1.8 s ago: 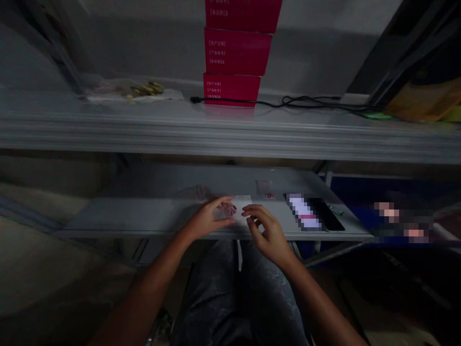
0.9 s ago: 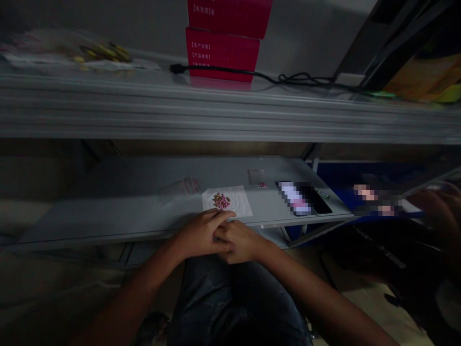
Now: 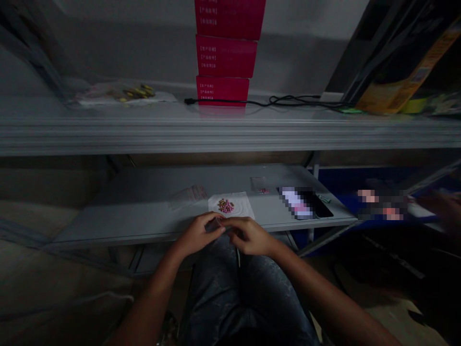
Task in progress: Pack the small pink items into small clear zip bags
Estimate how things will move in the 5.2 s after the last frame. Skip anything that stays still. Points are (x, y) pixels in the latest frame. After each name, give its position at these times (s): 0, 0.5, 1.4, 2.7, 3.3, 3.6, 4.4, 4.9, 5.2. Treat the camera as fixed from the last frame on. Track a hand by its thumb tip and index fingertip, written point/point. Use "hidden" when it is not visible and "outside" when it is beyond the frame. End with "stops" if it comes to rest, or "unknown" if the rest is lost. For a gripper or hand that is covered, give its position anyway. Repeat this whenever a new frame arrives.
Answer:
small clear zip bag: (215, 225) (210, 214) (210, 215) (211, 215) stops
left hand: (223, 228)/(226, 221) (208, 205)/(216, 206) (208, 208)/(218, 207) (208, 208)/(215, 205) (209, 208)/(216, 207) stops
right hand: (233, 236)/(218, 228) (233, 206)/(228, 205) (231, 197)/(228, 198) (235, 211)/(233, 211) (234, 210)/(234, 210) (234, 210)/(233, 211) (236, 202)/(232, 202) (234, 204)/(233, 206) (223, 201)/(220, 203)

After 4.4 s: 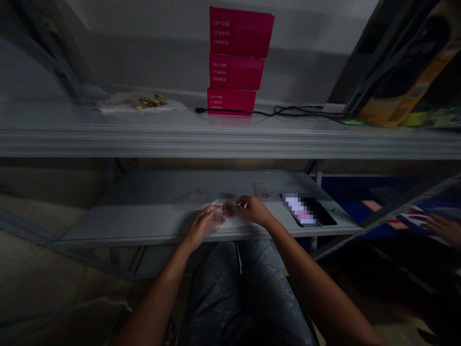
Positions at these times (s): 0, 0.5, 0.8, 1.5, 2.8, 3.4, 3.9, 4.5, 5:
small clear zip bag: (215, 218) (215, 218) (217, 220) (222, 225) (221, 223) (221, 225) (223, 222) (227, 217) (224, 216)
left hand: (213, 212)/(220, 210) (213, 211)/(221, 212) (215, 213)/(222, 212) (218, 212)/(227, 208) (218, 214)/(221, 220) (222, 216)/(224, 218) (217, 211)/(222, 210) (225, 218)/(225, 216) (222, 217)/(222, 219)
right hand: (239, 206)/(235, 206) (237, 209)/(236, 210) (227, 204)/(224, 206) (230, 213)/(230, 218) (234, 214)/(233, 215) (226, 218)/(222, 220) (229, 215)/(225, 216) (235, 206)/(235, 209) (239, 206)/(237, 208)

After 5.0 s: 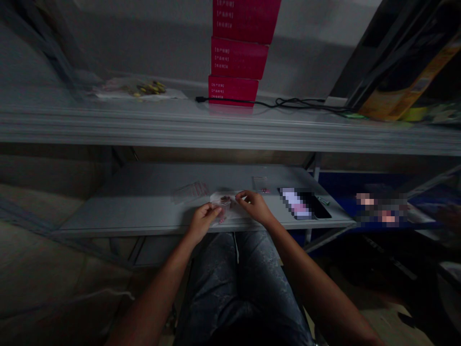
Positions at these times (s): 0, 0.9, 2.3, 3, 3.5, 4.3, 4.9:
small clear zip bag: (223, 209) (223, 214) (237, 245) (241, 245) (243, 241) (239, 246) (235, 241)
left hand: (221, 209)/(220, 211) (223, 212)/(222, 211) (242, 239)/(242, 229) (243, 237)/(241, 230) (238, 230)/(232, 226) (238, 233)/(237, 233) (231, 225)/(227, 222)
right hand: (237, 199)/(235, 201) (230, 201)/(228, 202) (248, 239)/(246, 241) (249, 238)/(249, 241) (254, 234)/(255, 239) (246, 239)/(246, 244) (248, 240)/(245, 236)

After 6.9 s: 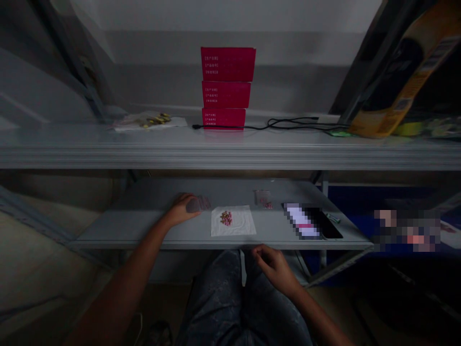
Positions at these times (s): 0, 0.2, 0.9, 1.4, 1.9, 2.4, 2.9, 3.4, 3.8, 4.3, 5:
small clear zip bag: (197, 204) (198, 205) (243, 271) (239, 268) (237, 271) (233, 262) (211, 218) (212, 223) stops
left hand: (199, 212)/(199, 201) (204, 212)/(202, 199) (246, 270)/(249, 276) (244, 270)/(248, 270) (246, 281)/(248, 269) (239, 270)/(241, 260) (210, 210)/(215, 213) (209, 213)/(219, 220) (211, 214)/(220, 219) (214, 216)/(220, 218) (211, 214)/(219, 218)
right hand: (255, 254)/(252, 259) (254, 256)/(252, 260) (251, 269)/(248, 274) (247, 279)/(242, 275) (246, 287)/(235, 284) (252, 268)/(248, 272) (243, 216)/(239, 217) (233, 213)/(229, 214) (232, 212)/(229, 213) (225, 208)/(222, 209) (230, 213)/(226, 214)

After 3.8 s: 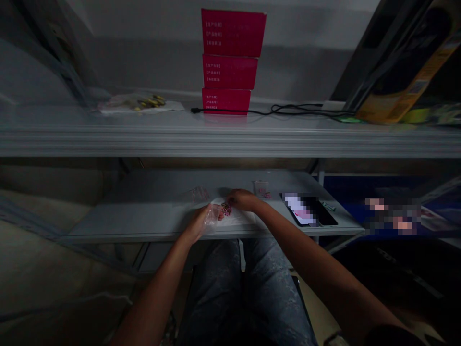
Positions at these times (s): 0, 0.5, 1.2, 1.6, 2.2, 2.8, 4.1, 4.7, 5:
right hand: (231, 203)/(228, 204) (225, 199)/(222, 200) (229, 204)/(225, 205) (230, 203)/(226, 204) (222, 201)/(218, 199) (235, 205)/(229, 206) (234, 209)/(229, 208) (233, 209)/(229, 210) (233, 205)/(230, 205)

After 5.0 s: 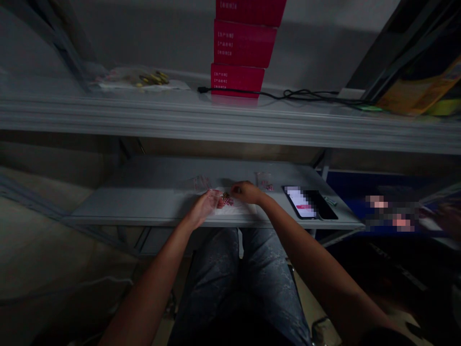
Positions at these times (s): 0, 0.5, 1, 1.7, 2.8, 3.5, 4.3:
small clear zip bag: (214, 200) (211, 201) (211, 201) (213, 201) (212, 202) (229, 218) (247, 242)
left hand: (212, 190)/(221, 195) (208, 190)/(220, 194) (208, 190)/(219, 194) (210, 191)/(220, 194) (211, 192)/(221, 195) (225, 204)/(237, 211) (243, 233)/(247, 230)
right hand: (234, 195)/(231, 195) (231, 192)/(228, 194) (235, 203)/(232, 201) (228, 190)/(224, 190) (232, 192)/(230, 192) (244, 210)/(243, 215) (258, 236)/(256, 239)

